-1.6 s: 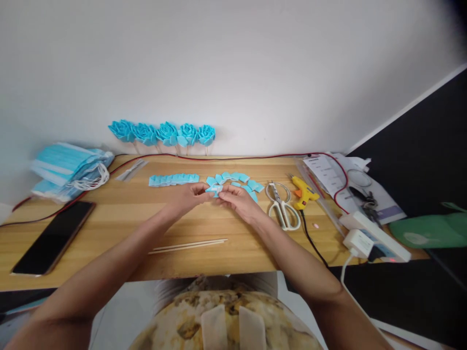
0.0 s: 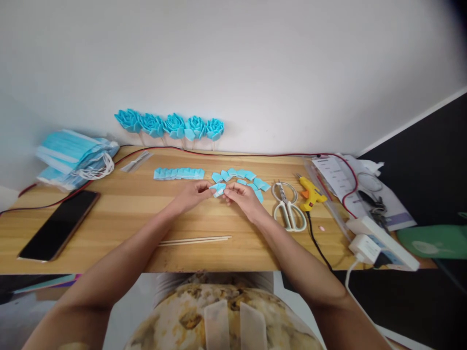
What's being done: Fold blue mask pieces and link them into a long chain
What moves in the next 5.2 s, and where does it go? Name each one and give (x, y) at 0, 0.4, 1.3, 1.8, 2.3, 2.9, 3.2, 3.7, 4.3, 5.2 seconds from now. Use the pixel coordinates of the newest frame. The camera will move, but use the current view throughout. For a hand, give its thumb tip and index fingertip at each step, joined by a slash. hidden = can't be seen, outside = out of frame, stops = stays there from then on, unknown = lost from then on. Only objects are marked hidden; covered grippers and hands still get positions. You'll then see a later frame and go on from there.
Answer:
left hand: (219, 191)/(212, 196) (217, 190)/(208, 195) (217, 192)/(218, 190) (218, 193)/(219, 193) (216, 195)/(217, 197) (214, 185)/(213, 184) (224, 192)/(216, 193) (221, 195)/(215, 198) (215, 187)/(213, 190) (216, 194)/(217, 194)

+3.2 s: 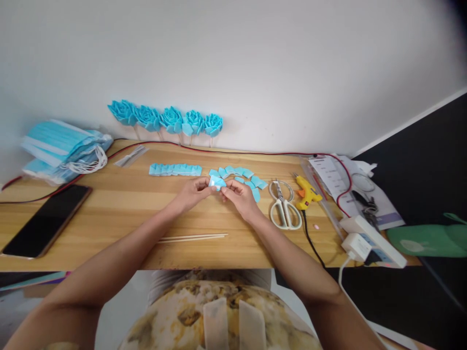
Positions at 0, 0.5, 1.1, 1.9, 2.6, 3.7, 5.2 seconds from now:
short white tape backing scrap: hidden hidden hidden (214, 187) (183, 169) (127, 195) (129, 195)
left hand: (221, 189)/(213, 189) (218, 191)/(211, 194) (212, 183)/(210, 187) (213, 190)/(214, 190) (182, 173)/(182, 175) (127, 196)/(126, 198) (214, 191)/(209, 194)

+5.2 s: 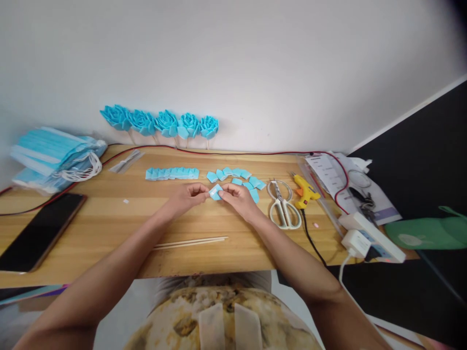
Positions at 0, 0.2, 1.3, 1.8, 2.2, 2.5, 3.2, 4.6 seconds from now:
small folded blue mask piece: (215, 193) (214, 188) (213, 194) (212, 188) (211, 182) (211, 181) hidden (221, 177)
longer white tape backing strip: hidden hidden (214, 192) (224, 178) (120, 195) (112, 196) (115, 214) (115, 214)
left hand: (212, 194)/(207, 197) (211, 191)/(205, 194) (211, 196)/(209, 199) (208, 189)/(204, 192) (203, 187)/(202, 190) (200, 187)/(203, 188) (201, 174)/(200, 181) (180, 158)/(180, 162)
right hand: (219, 191)/(217, 193) (223, 189)/(220, 188) (219, 194)/(216, 199) (230, 180)/(227, 184) (127, 189)/(131, 196) (123, 193)/(120, 197) (184, 155)/(164, 143) (225, 179)/(224, 179)

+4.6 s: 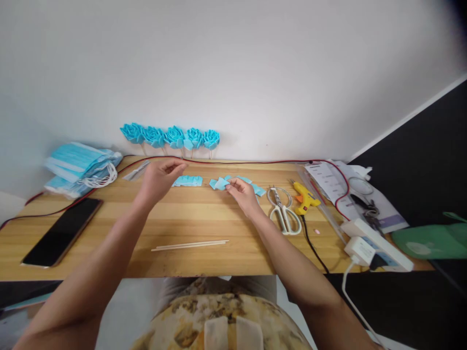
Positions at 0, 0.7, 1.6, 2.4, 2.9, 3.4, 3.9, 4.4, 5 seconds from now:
small folded blue mask piece: (222, 184) (219, 189) (211, 206) (211, 209) (211, 210) (219, 198) (218, 193) (217, 194) (217, 198)
chain of linked blue mask pieces: (183, 181) (182, 182) (194, 198) (195, 201) (196, 202) (209, 186) stops
left hand: (185, 166)/(185, 170) (198, 178)/(193, 179) (205, 194)/(204, 194) (205, 199)/(206, 200) (208, 200)/(208, 201) (203, 177)/(203, 187) (216, 184)/(212, 197) (216, 190)/(210, 194) (218, 193)/(210, 198)
right hand: (225, 185)/(225, 186) (224, 187)/(223, 184) (212, 202)/(212, 192) (211, 205)/(210, 194) (211, 205)/(209, 191) (220, 190)/(222, 177) (221, 187)/(225, 174) (223, 186)/(221, 178) (219, 192)/(219, 179)

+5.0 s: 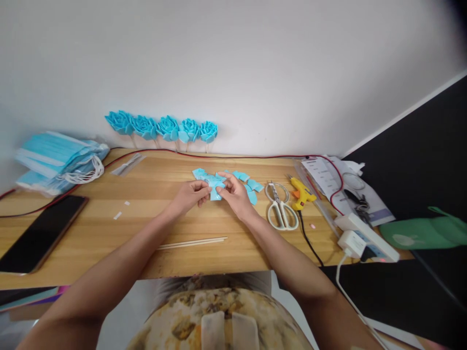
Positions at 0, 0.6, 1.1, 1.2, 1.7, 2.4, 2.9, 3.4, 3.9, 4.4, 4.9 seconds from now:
left hand: (216, 190)/(208, 195) (214, 189)/(207, 195) (210, 183)/(203, 190) (210, 182)/(203, 189) (211, 183)/(204, 190) (213, 188)/(209, 193) (210, 183)/(215, 182) (211, 180)/(210, 188) (217, 194)/(214, 186) (215, 193)/(213, 182) (215, 188)/(215, 181)
right hand: (217, 188)/(217, 175) (220, 184)/(218, 175) (220, 183)/(218, 174) (220, 183)/(218, 174) (221, 183)/(218, 172) (222, 181)/(221, 171) (219, 185)/(219, 177) (217, 187)/(218, 180) (220, 183)/(218, 180) (214, 191)/(212, 187) (217, 188)/(213, 178)

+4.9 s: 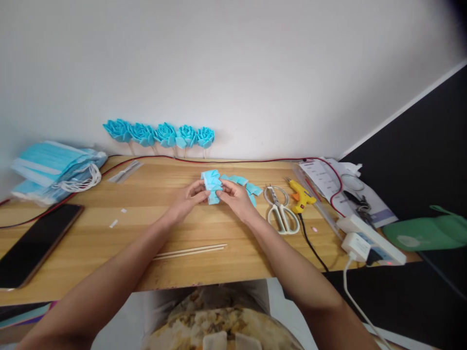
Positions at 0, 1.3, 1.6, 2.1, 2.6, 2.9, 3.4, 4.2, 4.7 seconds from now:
small folded blue mask piece: (214, 199) (212, 200) (212, 201) (216, 204) (213, 206) (214, 208) (213, 212) (215, 215) (214, 216)
chain of linked blue mask pieces: (212, 183) (212, 184) (213, 183) (214, 187) (214, 184) (216, 190) (214, 194) (212, 189) (214, 188)
left hand: (213, 192)/(212, 185) (212, 193)/(209, 181) (213, 196)/(209, 179) (213, 193)/(212, 182) (212, 193)/(209, 180) (213, 193)/(213, 186) (214, 194)/(209, 195) (212, 192)/(210, 185) (208, 186)/(209, 189)
right hand: (214, 192)/(210, 182) (213, 193)/(210, 188) (212, 196)/(213, 194) (216, 188)/(221, 194) (216, 190)/(217, 193) (217, 188)/(218, 189) (213, 192)/(217, 193) (216, 189)/(215, 191) (218, 189)/(214, 189)

